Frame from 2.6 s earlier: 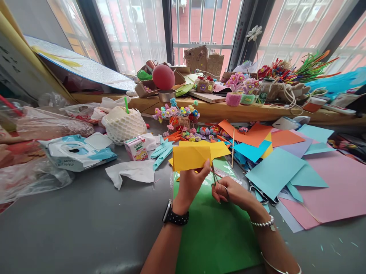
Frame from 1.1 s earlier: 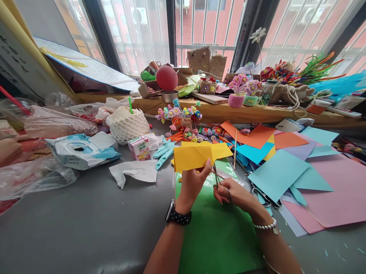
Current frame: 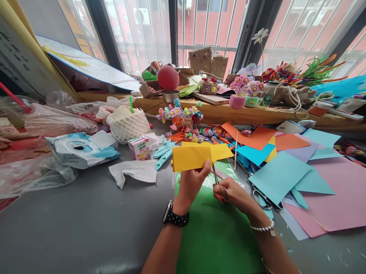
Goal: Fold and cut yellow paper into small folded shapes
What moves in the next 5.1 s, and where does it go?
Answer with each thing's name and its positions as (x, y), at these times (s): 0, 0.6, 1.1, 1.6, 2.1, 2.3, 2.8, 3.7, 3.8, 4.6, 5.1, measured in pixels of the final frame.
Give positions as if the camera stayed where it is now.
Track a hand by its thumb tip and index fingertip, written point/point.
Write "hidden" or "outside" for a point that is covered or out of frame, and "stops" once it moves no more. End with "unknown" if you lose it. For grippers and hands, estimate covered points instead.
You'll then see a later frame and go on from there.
folded yellow paper: (192, 158) (192, 158) (193, 160) (194, 159) (195, 161) (195, 161) (196, 163) (199, 165) (200, 164) (199, 164) (194, 159)
small metal scissors: (216, 178) (216, 177) (216, 178) (217, 178) (217, 179) (218, 178) (218, 178) (220, 178) (221, 177) (223, 176) (237, 161)
left hand: (210, 161)/(209, 166) (211, 161)/(210, 170) (212, 163)/(211, 172) (212, 164)/(210, 174) (213, 166)/(211, 177) (213, 166)/(211, 177) (215, 167)/(212, 179) (218, 168)/(217, 175) (218, 168)/(217, 174) (219, 170)/(217, 177) (212, 163)/(215, 171)
right hand: (213, 186)/(221, 203) (213, 185)/(221, 202) (214, 184)/(220, 202) (215, 183)/(219, 201) (217, 182)/(219, 201) (217, 181)/(219, 201) (217, 181)/(218, 200) (220, 177)/(219, 200) (221, 178)/(219, 200) (222, 179)/(223, 198) (226, 165)/(219, 178)

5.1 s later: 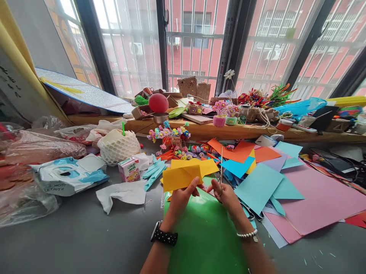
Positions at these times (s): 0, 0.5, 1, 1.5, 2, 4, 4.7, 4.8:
folded yellow paper: (182, 177) (192, 166) (207, 176) (201, 175) (190, 162) (220, 179) (213, 173) (215, 176)
small metal scissors: (221, 177) (221, 177) (222, 178) (221, 179) (220, 175) hidden (201, 176) (202, 178)
pink patterned ruler: (208, 191) (208, 191) (208, 191) (207, 187) (215, 211) stops
left hand: (198, 180)/(201, 188) (195, 175)/(195, 180) (193, 173)/(193, 174) (189, 175)/(190, 177) (190, 171)/(192, 181) (213, 186)/(214, 190) (209, 181)/(211, 184) (209, 182)/(211, 186)
right hand: (211, 181)/(207, 194) (209, 189)/(214, 188) (212, 191)/(220, 192) (210, 192)/(219, 188) (212, 188)/(223, 197) (210, 180)/(212, 184) (203, 187)/(207, 192) (201, 195)/(205, 194)

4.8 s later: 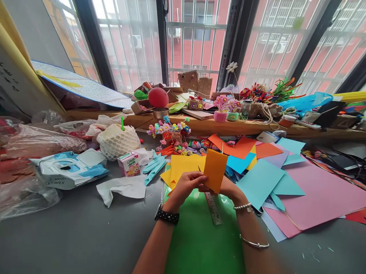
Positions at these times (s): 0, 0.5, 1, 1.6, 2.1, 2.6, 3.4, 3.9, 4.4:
folded yellow paper: (214, 170) (210, 171) (215, 175) (194, 156) (204, 168) (200, 174) (199, 172) (202, 177) (205, 175)
small metal scissors: (201, 172) (198, 173) (201, 176) (209, 167) hidden hidden hidden hidden hidden
left hand: (208, 176)/(210, 181) (205, 178)/(208, 189) (210, 184)/(211, 193) (193, 166)/(194, 165) (200, 170)/(200, 172) (199, 170)/(204, 164) (197, 169)/(197, 162) (200, 172)/(199, 172) (203, 170)/(204, 169)
right hand: (200, 189)/(205, 188) (205, 195)/(205, 200) (211, 199)/(208, 204) (209, 174)/(212, 180) (208, 168)/(207, 172) (202, 171)/(199, 178) (203, 174)/(199, 171) (204, 173)/(202, 167) (210, 169)/(206, 166)

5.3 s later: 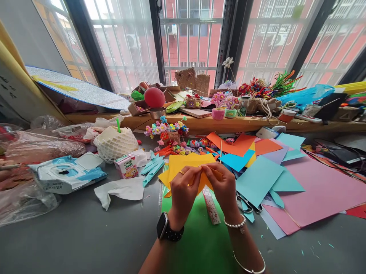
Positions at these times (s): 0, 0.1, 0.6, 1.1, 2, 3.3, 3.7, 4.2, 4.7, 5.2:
folded yellow paper: (202, 178) (202, 180) (202, 179) (203, 181) (201, 189) (202, 190) (200, 190) (197, 187) (198, 184) (198, 182)
left hand: (200, 172)/(202, 171) (201, 172)/(202, 172) (199, 171)/(200, 169) (199, 172)/(202, 172) (196, 169)/(190, 163) (195, 171)/(186, 166) (195, 171)/(186, 166) (192, 170)/(185, 166) (195, 171)/(187, 166) (195, 173)/(188, 166)

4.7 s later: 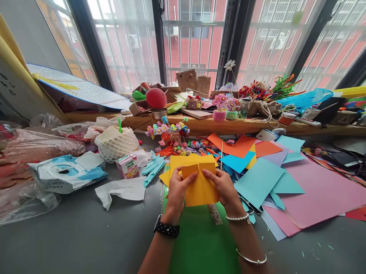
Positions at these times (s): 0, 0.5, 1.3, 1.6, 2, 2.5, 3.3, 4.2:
folded yellow paper: (200, 184) (200, 182) (200, 180) (198, 180) (196, 176) (198, 177) (187, 174) (207, 186)
left hand: (198, 172)/(189, 166) (197, 173)/(189, 167) (197, 173)/(190, 167) (197, 173)/(190, 168) (194, 172)/(186, 167) (198, 174)/(189, 168) (190, 170)/(178, 165) (200, 177)/(198, 172)
right hand: (205, 170)/(203, 170) (203, 172)/(202, 172) (204, 171)/(203, 172) (203, 171)/(202, 171) (202, 172)/(201, 172) (202, 174)/(202, 175) (215, 169)/(211, 157) (212, 171)/(213, 174)

